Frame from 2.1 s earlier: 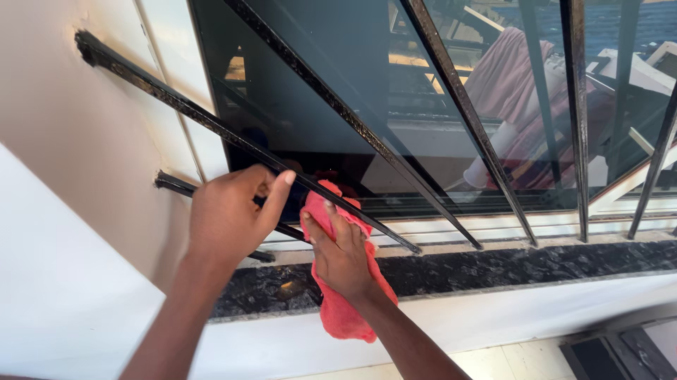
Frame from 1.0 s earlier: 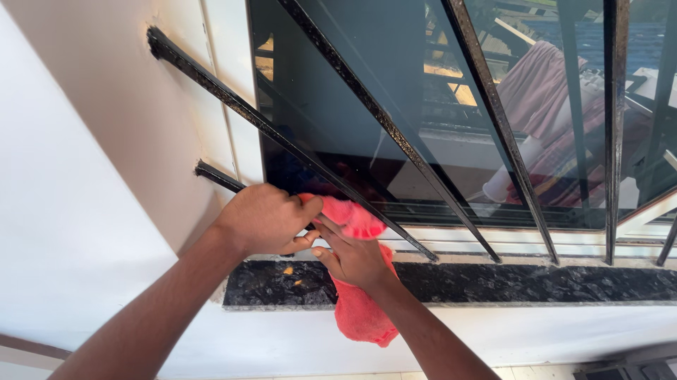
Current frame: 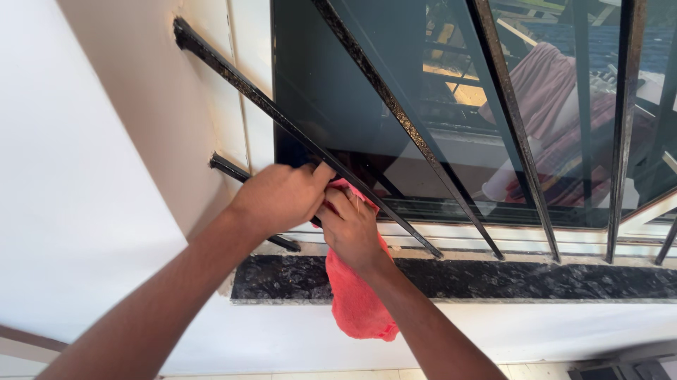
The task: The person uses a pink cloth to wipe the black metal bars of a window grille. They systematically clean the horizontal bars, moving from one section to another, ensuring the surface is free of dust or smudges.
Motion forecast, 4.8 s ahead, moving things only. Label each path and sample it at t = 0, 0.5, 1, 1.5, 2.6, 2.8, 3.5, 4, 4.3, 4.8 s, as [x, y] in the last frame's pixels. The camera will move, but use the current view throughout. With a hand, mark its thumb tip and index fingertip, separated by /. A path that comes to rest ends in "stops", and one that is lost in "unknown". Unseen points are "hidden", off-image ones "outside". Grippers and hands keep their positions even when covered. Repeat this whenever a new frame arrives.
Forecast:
pink cloth: [354, 280] [360, 279] [345, 278] [331, 278] [319, 259] [325, 263] [321, 254] [321, 265] [322, 264] [328, 260]
left hand: [319, 191]/[319, 173] [319, 193]/[317, 181] [331, 189]/[314, 187] [326, 196]/[319, 182] [286, 154]/[274, 152] [292, 159]/[285, 153] [312, 171]/[300, 188] [317, 183]/[302, 194] [317, 179]/[300, 193] [317, 178]/[304, 178]
right hand: [325, 210]/[315, 204] [326, 211]/[321, 208] [332, 196]/[342, 192] [329, 206]/[329, 194] [280, 206]/[285, 172] [290, 210]/[295, 179] [321, 200]/[343, 163] [320, 217]/[339, 188] [319, 208]/[335, 180] [335, 202]/[330, 180]

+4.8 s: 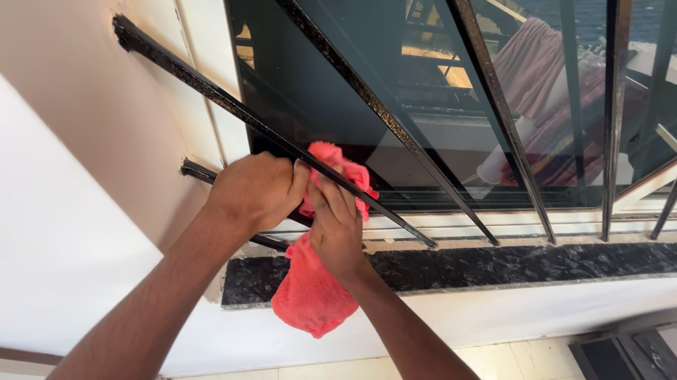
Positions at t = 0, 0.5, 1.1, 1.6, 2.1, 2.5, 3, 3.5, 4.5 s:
pink cloth: [315, 264] [319, 260] [309, 224] [318, 237] [323, 243] [327, 241] [331, 245] [318, 240] [317, 243]
left hand: [296, 178]/[283, 179] [293, 156]/[286, 183] [237, 128]/[221, 114] [252, 145]/[217, 134] [243, 150]/[238, 155] [247, 144]/[242, 152] [237, 151]/[243, 156] [240, 144]/[245, 146] [238, 149]/[244, 149]
right hand: [319, 202]/[312, 180] [331, 200]/[320, 187] [273, 125]/[268, 117] [303, 177]/[292, 151] [303, 166]/[285, 148] [305, 167]/[288, 149] [310, 171]/[308, 151] [300, 156]/[300, 150] [302, 163]/[290, 148]

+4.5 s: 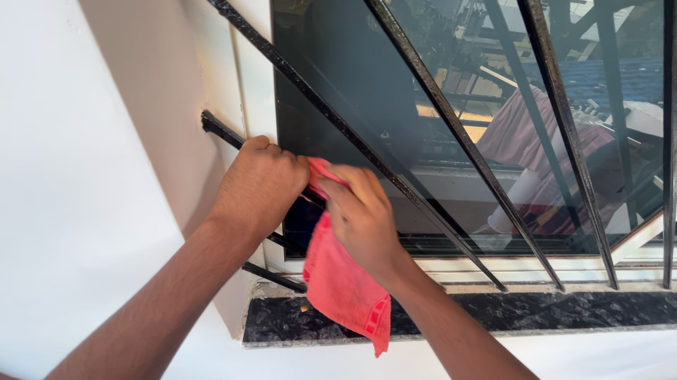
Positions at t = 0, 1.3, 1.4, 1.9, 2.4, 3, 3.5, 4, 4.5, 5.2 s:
pink cloth: [341, 262] [341, 257] [335, 250] [347, 255] [345, 257] [342, 257] [344, 262] [346, 262] [354, 274] [351, 269]
left hand: [277, 181]/[282, 182] [281, 178]/[284, 180] [275, 178]/[278, 183] [274, 177]/[279, 177] [289, 185]/[260, 160] [290, 186]/[263, 160] [292, 192]/[272, 173] [291, 197]/[271, 179] [291, 196]/[274, 174] [282, 186]/[274, 190]
right hand: [329, 194]/[322, 181] [336, 195]/[325, 172] [322, 178]/[313, 156] [326, 187]/[318, 167] [329, 188]/[330, 179] [331, 188]/[335, 176] [334, 195]/[331, 178] [330, 192]/[330, 172] [349, 210]/[351, 194] [339, 201]/[332, 192]

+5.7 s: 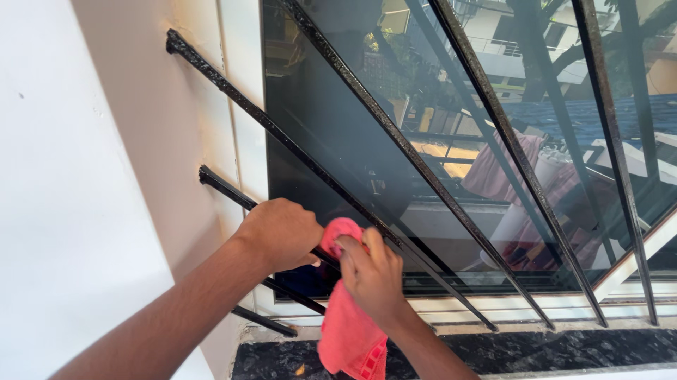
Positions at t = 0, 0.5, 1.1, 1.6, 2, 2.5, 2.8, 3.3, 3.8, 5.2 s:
pink cloth: [347, 308] [350, 315] [364, 319] [363, 318] [359, 312] [358, 311] [374, 321] [375, 324] [378, 325] [366, 326]
left hand: [312, 267]/[290, 247] [315, 264]/[295, 251] [321, 273]/[294, 254] [327, 270]/[304, 253] [331, 271]/[311, 256] [336, 270]/[317, 254] [339, 272]/[315, 256] [343, 276]/[322, 256] [343, 277]/[321, 259] [352, 287]/[346, 274]
right hand: [345, 250]/[339, 238] [334, 254]/[346, 249] [358, 257]/[354, 242] [359, 255]/[360, 245] [350, 246]/[347, 237] [348, 242]/[346, 233] [378, 267]/[381, 253] [374, 274]/[382, 270] [377, 274]/[385, 259] [366, 266]/[372, 255]

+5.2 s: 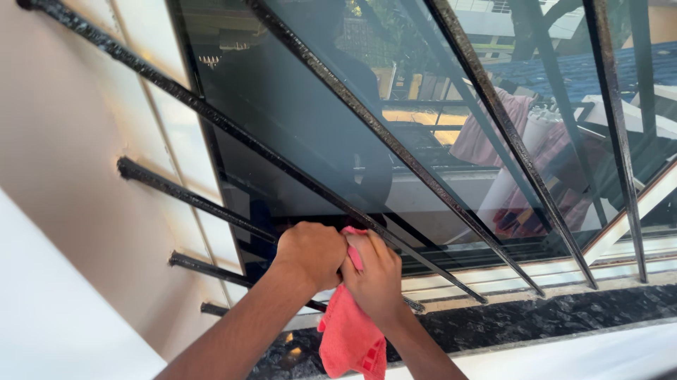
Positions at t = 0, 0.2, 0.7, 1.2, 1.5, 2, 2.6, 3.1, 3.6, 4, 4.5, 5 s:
pink cloth: [349, 315] [362, 317] [370, 322] [370, 319] [368, 321] [369, 319] [366, 320] [366, 320] [372, 322] [372, 320] [370, 320] [368, 316]
left hand: [332, 275]/[325, 261] [344, 284]/[326, 267] [358, 283]/[331, 273] [357, 286]/[333, 272] [357, 286]/[334, 271] [358, 286]/[337, 272] [354, 277]/[338, 270] [350, 277]/[338, 271] [361, 286]/[339, 268] [360, 285]/[339, 270] [359, 284]/[339, 268] [355, 275]/[341, 265]
right hand: [346, 252]/[350, 240] [367, 259]/[376, 248] [380, 266]/[391, 259] [377, 266]/[383, 256] [376, 266]/[383, 253] [379, 265]/[379, 246] [371, 264]/[367, 245] [367, 263]/[367, 244] [385, 269]/[387, 253] [384, 270]/[386, 255] [377, 265]/[389, 250] [366, 256]/[377, 237]

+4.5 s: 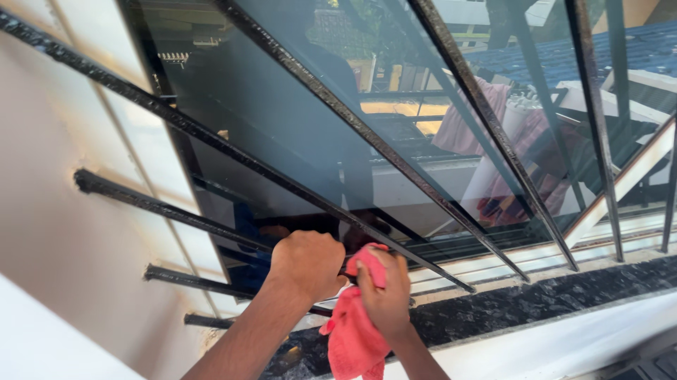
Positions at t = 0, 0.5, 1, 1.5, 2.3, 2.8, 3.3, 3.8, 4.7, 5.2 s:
pink cloth: [355, 319] [354, 315] [357, 316] [362, 319] [355, 317] [353, 315] [348, 319] [415, 310] [448, 285] [435, 278]
left hand: [343, 284]/[322, 269] [338, 276]/[324, 266] [344, 278]/[325, 262] [346, 281]/[326, 258] [353, 293]/[334, 267] [362, 287]/[348, 271] [374, 277]/[368, 264] [380, 277]/[360, 266] [372, 270]/[354, 265] [358, 239]/[346, 259]
right hand: [361, 263]/[372, 248] [349, 256]/[359, 236] [356, 262]/[370, 243] [380, 269]/[395, 251] [388, 257]/[402, 249] [405, 253]/[413, 262] [387, 252]/[402, 256] [436, 262]/[447, 257] [415, 251]/[395, 233] [386, 234]/[381, 224]

